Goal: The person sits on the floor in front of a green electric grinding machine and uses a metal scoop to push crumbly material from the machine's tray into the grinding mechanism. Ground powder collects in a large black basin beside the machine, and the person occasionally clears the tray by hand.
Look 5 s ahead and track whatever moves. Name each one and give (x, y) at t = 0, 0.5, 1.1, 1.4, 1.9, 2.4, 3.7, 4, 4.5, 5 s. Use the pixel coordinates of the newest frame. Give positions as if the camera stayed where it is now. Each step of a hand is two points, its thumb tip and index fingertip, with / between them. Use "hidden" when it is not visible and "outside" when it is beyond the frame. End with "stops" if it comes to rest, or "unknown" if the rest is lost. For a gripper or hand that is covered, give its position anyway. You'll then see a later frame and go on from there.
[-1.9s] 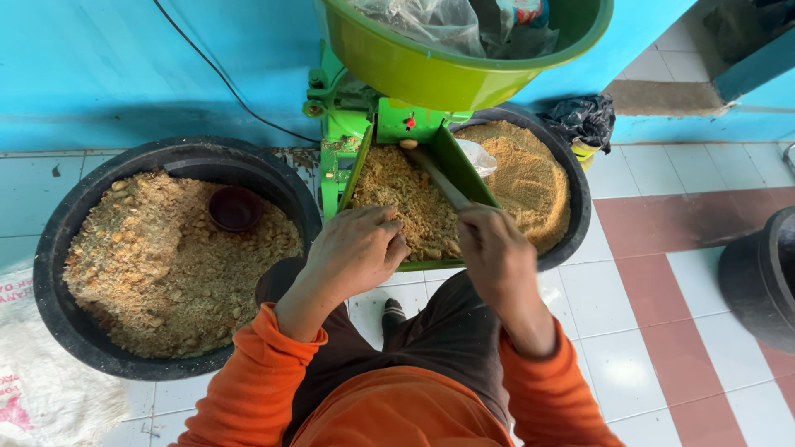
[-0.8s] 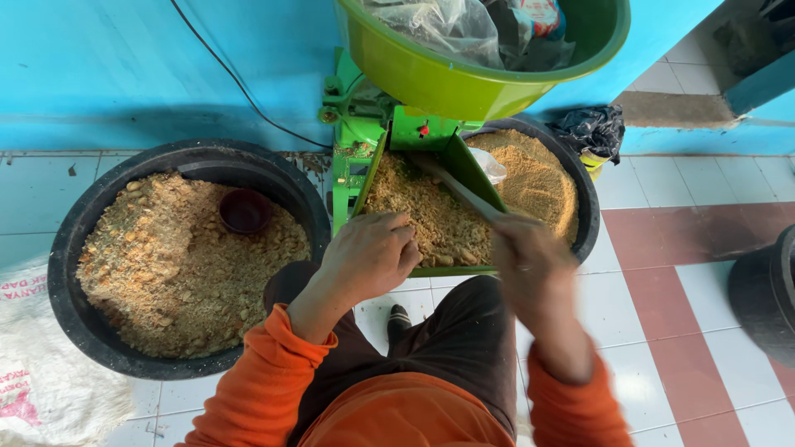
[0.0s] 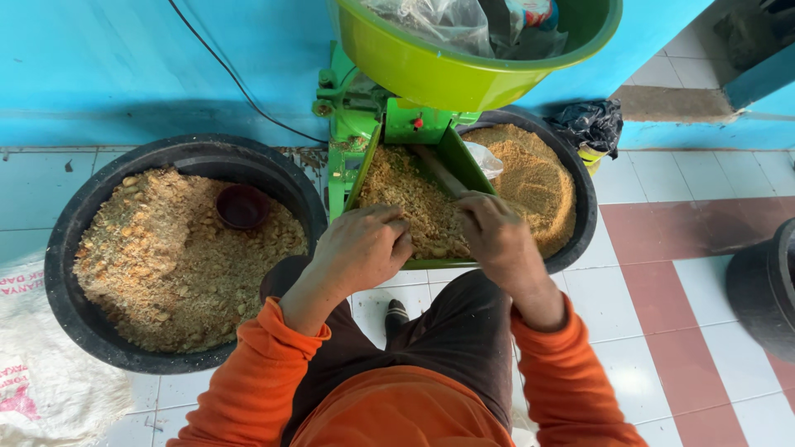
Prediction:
long flat metal scoop: (447, 179) (605, 237) (529, 234) (492, 203) (499, 218) (461, 188) (434, 202) (431, 201) (539, 237) (538, 257)
left hand: (407, 239)/(395, 240) (447, 250)/(452, 256) (426, 230)/(427, 227) (386, 183)/(397, 176) (400, 152)/(399, 160) (395, 194)/(388, 189) (389, 217)/(382, 207) (375, 224)/(373, 210) (359, 205)/(359, 210) (401, 175)/(410, 171)
right hand: (461, 212)/(463, 204) (711, 273)/(729, 252) (573, 273)/(597, 262) (519, 236)/(531, 228) (530, 250)/(542, 242) (478, 226)/(481, 215) (455, 238)/(462, 231) (447, 240)/(453, 232) (615, 292)/(627, 287) (605, 315)/(625, 307)

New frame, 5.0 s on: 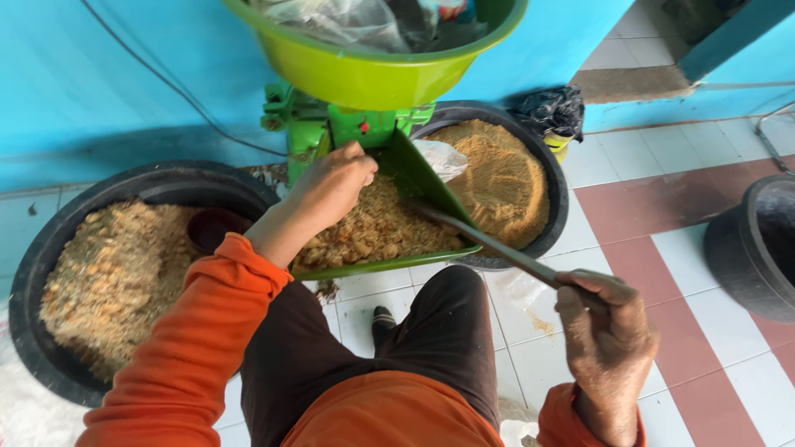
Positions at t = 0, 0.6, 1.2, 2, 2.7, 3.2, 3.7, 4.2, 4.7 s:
long flat metal scoop: (494, 246) (484, 257) (482, 262) (471, 255) (480, 253) (428, 212) (471, 245) (434, 207) (419, 195)
left hand: (359, 181)/(367, 175) (247, 164)/(224, 144) (348, 229)/(337, 193) (321, 230)/(330, 211) (319, 229)/(325, 222) (319, 218)/(324, 216) (358, 170)/(360, 152) (345, 220)/(345, 200) (352, 225)/(351, 208)
right hand: (564, 295)/(581, 285) (526, 311)/(551, 303) (516, 320)/(540, 307) (504, 317)/(526, 304) (531, 302)/(551, 291) (461, 253)/(475, 243) (523, 299)/(541, 292) (460, 245)/(476, 237) (445, 238)/(457, 226)

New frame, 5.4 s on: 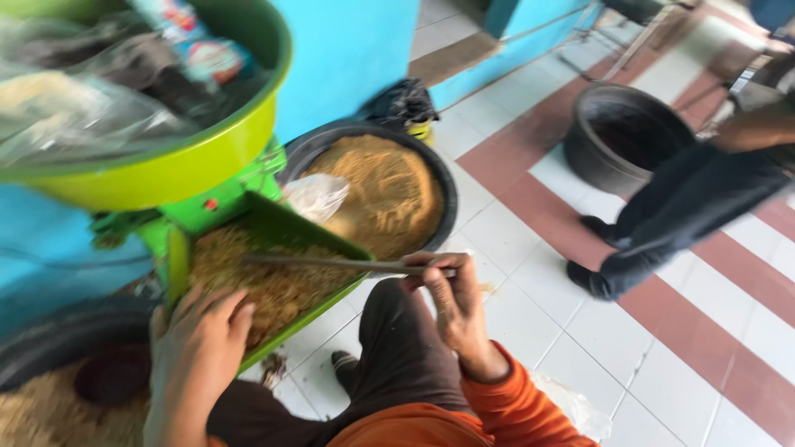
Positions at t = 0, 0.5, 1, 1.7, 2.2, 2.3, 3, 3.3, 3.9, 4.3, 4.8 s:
long flat metal scoop: (348, 263) (353, 271) (360, 269) (389, 272) (392, 274) (390, 273) (380, 282) (397, 279) (288, 266) (270, 265) (310, 249)
right hand: (432, 272)/(432, 267) (440, 283)/(438, 276) (436, 290)/(434, 283) (445, 296)/(455, 282) (458, 304)/(464, 289) (458, 303)/(464, 289) (455, 307)/(464, 292) (477, 295)/(484, 279) (345, 293)/(353, 277) (331, 295)/(337, 281) (355, 261)/(360, 253)

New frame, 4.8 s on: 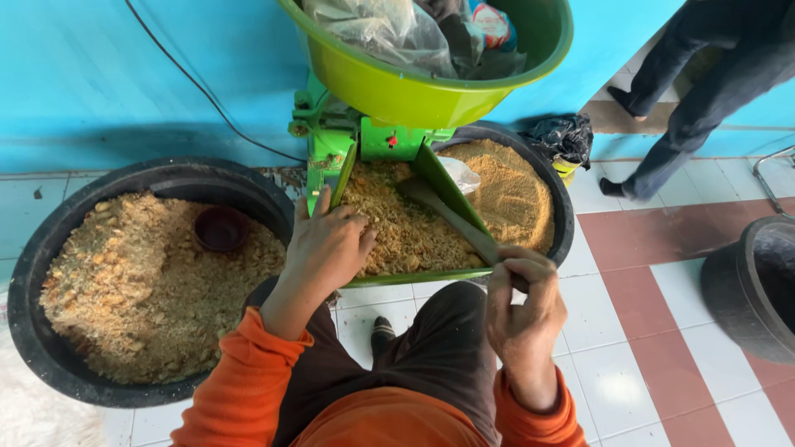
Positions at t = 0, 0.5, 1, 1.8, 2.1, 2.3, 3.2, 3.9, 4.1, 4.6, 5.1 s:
long flat metal scoop: (457, 221) (424, 203) (482, 219) (564, 275) (473, 232) (461, 231) (442, 219) (417, 213) (429, 213) (422, 213) (426, 198)
left hand: (370, 233)/(359, 226) (374, 231)/(361, 220) (384, 241)/(378, 230) (400, 215)/(390, 203) (374, 230)/(371, 206) (375, 227)/(372, 210) (375, 230)/(371, 218) (373, 232)/(364, 233) (376, 231)/(366, 232) (375, 230)/(362, 237) (375, 233)/(364, 238)
right hand: (489, 253)/(500, 249) (437, 248)/(445, 238) (552, 263)/(562, 257) (657, 323)/(670, 313) (509, 266)/(520, 260) (497, 264)/(508, 263) (468, 261)/(478, 258) (445, 256)/(455, 251) (459, 254)/(467, 251) (447, 246)/(455, 238) (453, 233)/(456, 223)

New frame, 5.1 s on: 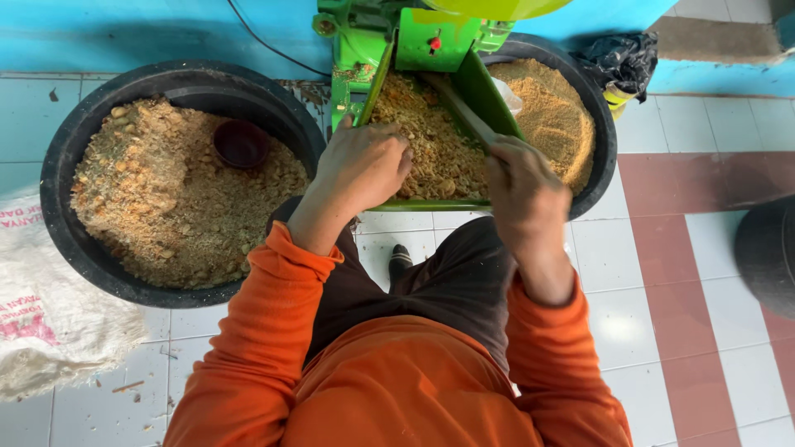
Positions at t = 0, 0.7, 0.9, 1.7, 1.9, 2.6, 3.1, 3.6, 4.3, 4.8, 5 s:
long flat metal scoop: (470, 118) (500, 132) (467, 143) (539, 165) (508, 144) (470, 132) (529, 136) (504, 157) (467, 142) (464, 114) (482, 121)
right hand: (495, 161)/(500, 150) (547, 178)/(559, 171) (505, 189)/(512, 177) (603, 220)/(614, 207) (548, 192)/(554, 176) (512, 182)/(516, 172) (588, 170)/(590, 158) (545, 195)/(557, 184) (492, 192)/(500, 183) (481, 155)/(485, 146) (512, 164)/(520, 156)

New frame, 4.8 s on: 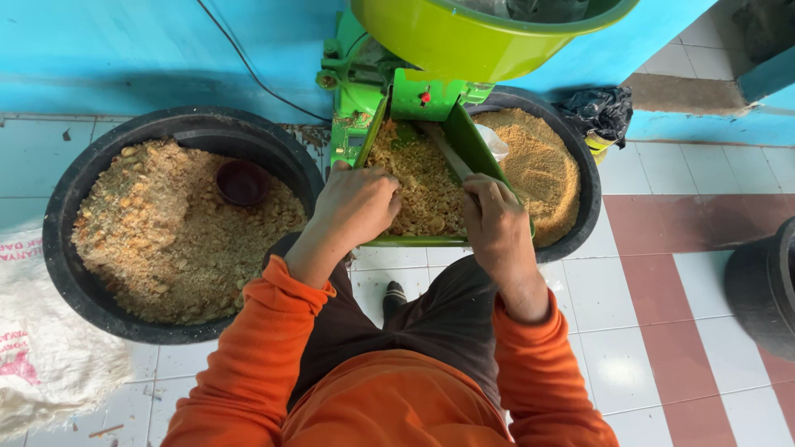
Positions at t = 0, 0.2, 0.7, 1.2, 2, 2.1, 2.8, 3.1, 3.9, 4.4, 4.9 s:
long flat metal scoop: (452, 158) (468, 165) (476, 167) (529, 210) (519, 196) (532, 215) (466, 192) (447, 183) (559, 217) (615, 242) (652, 245)
left hand: (395, 199)/(386, 198) (397, 201)/(389, 197) (398, 201)/(390, 198) (389, 198)/(385, 201) (376, 189)/(370, 190) (379, 189)/(372, 189) (376, 168)/(376, 163) (378, 184)/(378, 166) (391, 195)/(386, 183) (425, 211)/(442, 195) (417, 187)/(428, 183)
right hand: (468, 195)/(472, 187) (497, 203)/(504, 196) (509, 204)/(512, 190) (587, 256)/(601, 240) (554, 232)/(566, 225) (576, 256)/(590, 251) (490, 242)/(499, 233) (463, 229)/(470, 222) (625, 279)/(639, 263) (735, 300)/(748, 295) (665, 357)/(681, 339)

